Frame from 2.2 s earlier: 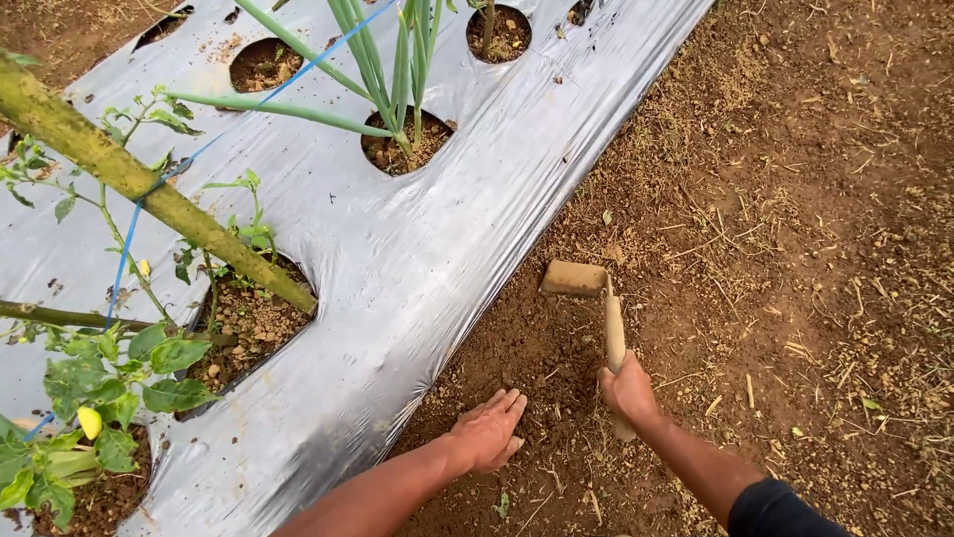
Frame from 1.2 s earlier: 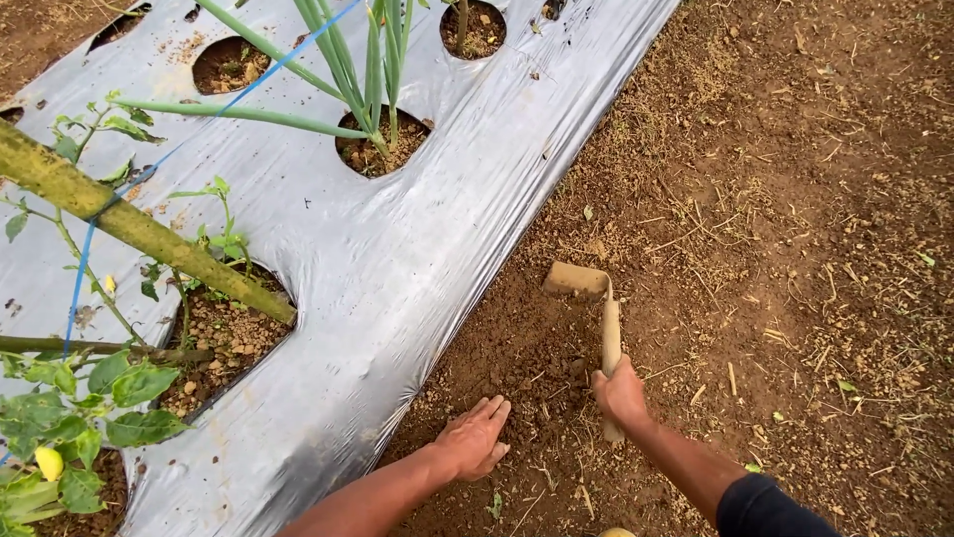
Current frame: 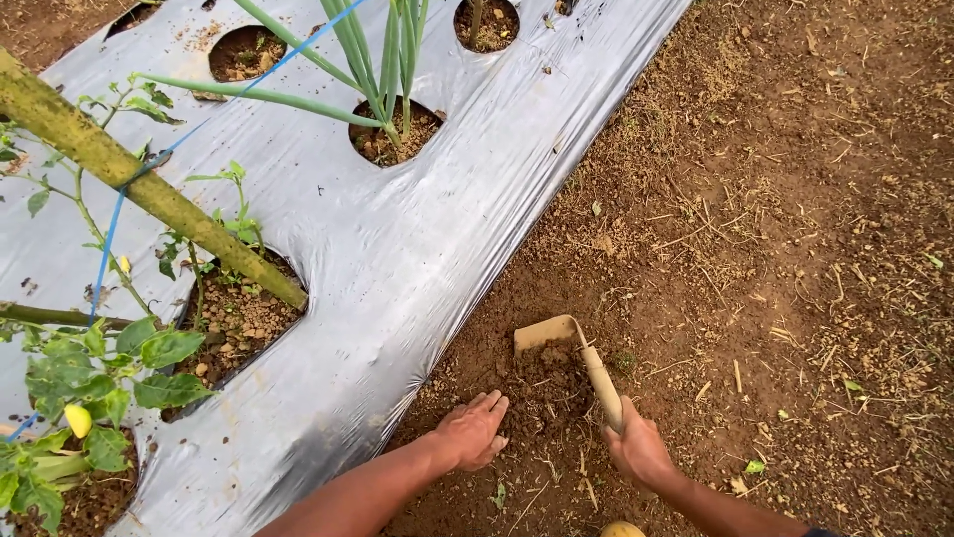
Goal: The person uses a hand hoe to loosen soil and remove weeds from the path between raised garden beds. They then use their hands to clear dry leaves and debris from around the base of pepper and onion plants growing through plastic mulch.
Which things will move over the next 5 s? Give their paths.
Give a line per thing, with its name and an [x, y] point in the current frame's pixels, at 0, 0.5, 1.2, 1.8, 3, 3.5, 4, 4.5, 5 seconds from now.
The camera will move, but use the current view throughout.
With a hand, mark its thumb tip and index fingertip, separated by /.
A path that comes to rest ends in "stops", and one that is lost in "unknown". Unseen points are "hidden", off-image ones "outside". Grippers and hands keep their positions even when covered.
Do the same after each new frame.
hand hoe with wooden handle: [593, 361] [578, 357] [570, 357] [553, 348] [575, 341] [592, 340] [599, 365] [632, 334] [662, 318]
left hand: [502, 440]/[505, 398] [497, 450]/[500, 406] [501, 458]/[499, 416] [497, 466]/[496, 423] [504, 461]/[503, 418] [512, 455]/[508, 412] [503, 448]/[502, 408] [506, 438]/[502, 399] [550, 442]/[508, 384]
right hand: [609, 431]/[609, 407] [602, 424]/[598, 397] [606, 414]/[599, 404] [587, 402]/[579, 396] [594, 409]/[593, 388] [605, 407]/[603, 394] [611, 435]/[613, 420] [634, 399]/[638, 391] [618, 366]/[622, 334]

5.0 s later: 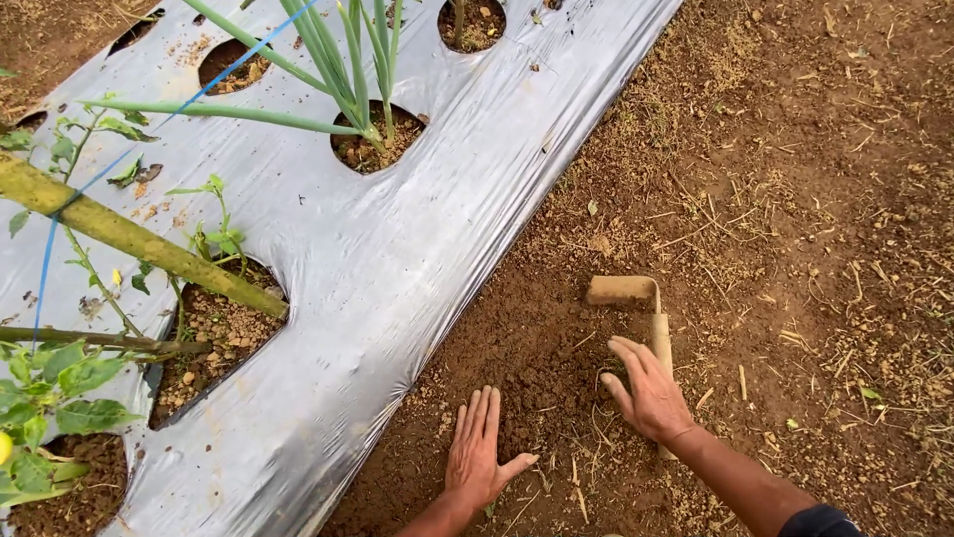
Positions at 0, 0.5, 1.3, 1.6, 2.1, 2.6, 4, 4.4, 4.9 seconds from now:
handful of brown soil: [543, 391] [543, 391] [547, 420] [538, 407] [314, 375] [158, 428] [101, 371] [90, 361] [74, 358]
left hand: [536, 453]/[494, 393] [561, 435]/[505, 384] [522, 416]/[527, 397] [504, 395]/[515, 372] [294, 355]/[310, 325] [163, 371]/[176, 379] [217, 365]/[178, 346] [203, 366]/[183, 355] [217, 364]/[214, 360]
right hand: [605, 376]/[611, 342] [549, 368]/[533, 354] [562, 402]/[539, 412] [560, 376]/[534, 378] [372, 307]/[360, 319] [211, 346]/[226, 356] [217, 413]/[226, 353] [229, 343]/[218, 303] [298, 350]/[259, 324]

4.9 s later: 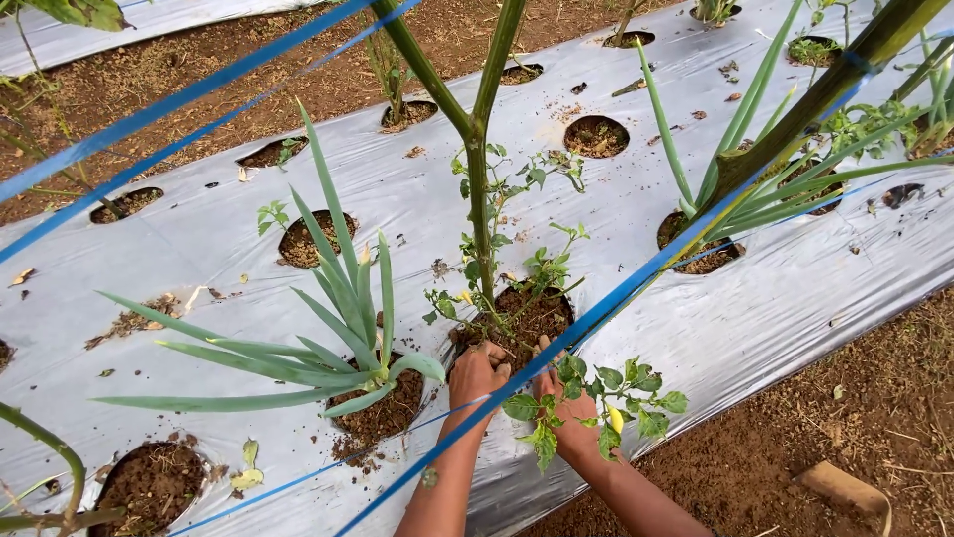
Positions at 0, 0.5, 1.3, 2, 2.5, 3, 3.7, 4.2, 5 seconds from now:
left hand: [504, 367]/[502, 362] [528, 378]/[520, 366] [532, 382]/[528, 361] [528, 396]/[528, 359] [527, 393]/[535, 362] [538, 396]/[534, 373] [528, 395]/[526, 359] [552, 387]/[534, 358] [680, 456]/[678, 459]
right hand: [560, 388]/[543, 352] [587, 421]/[576, 411] [535, 352]/[547, 361] [553, 375]/[572, 355] [531, 388]/[558, 351] [557, 391]/[570, 369] [571, 433]/[571, 426] [599, 433]/[590, 449] [665, 505]/[651, 512]

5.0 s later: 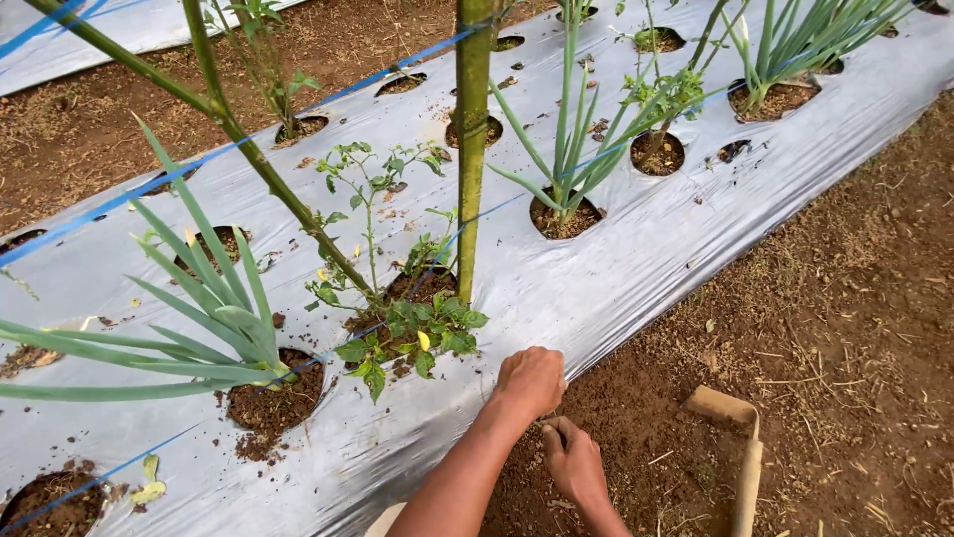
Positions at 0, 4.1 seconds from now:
hand hoe with wooden handle: [753, 453] [816, 454]
right hand: [548, 429]/[540, 438] outside/[850, 524]

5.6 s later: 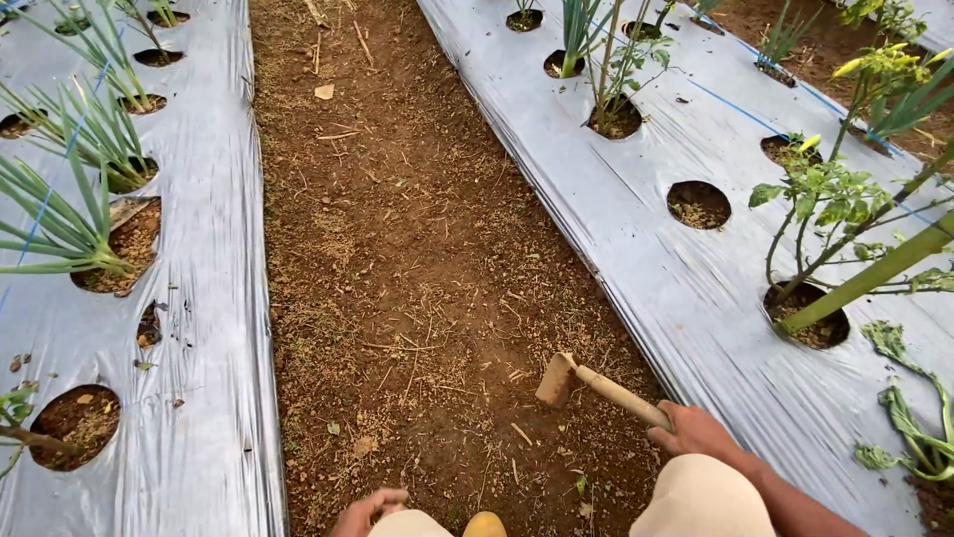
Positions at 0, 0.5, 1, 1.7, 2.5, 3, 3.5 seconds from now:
hand hoe with wooden handle: [593, 380] [622, 315] [605, 312] [631, 370] [609, 333] [657, 414] [622, 454]
left hand: outside/[411, 496] [533, 319]/[530, 310] [581, 391]/[567, 383] [580, 402]/[563, 390] [587, 427]/[568, 405] [612, 427]/[595, 406] [594, 432]/[584, 417]
right hand: [650, 433]/[660, 427] [660, 380]/[669, 378] [621, 359]/[624, 376] [645, 425]/[649, 443] [622, 382]/[625, 402] [666, 472]/[671, 498] [613, 502]/[613, 528]

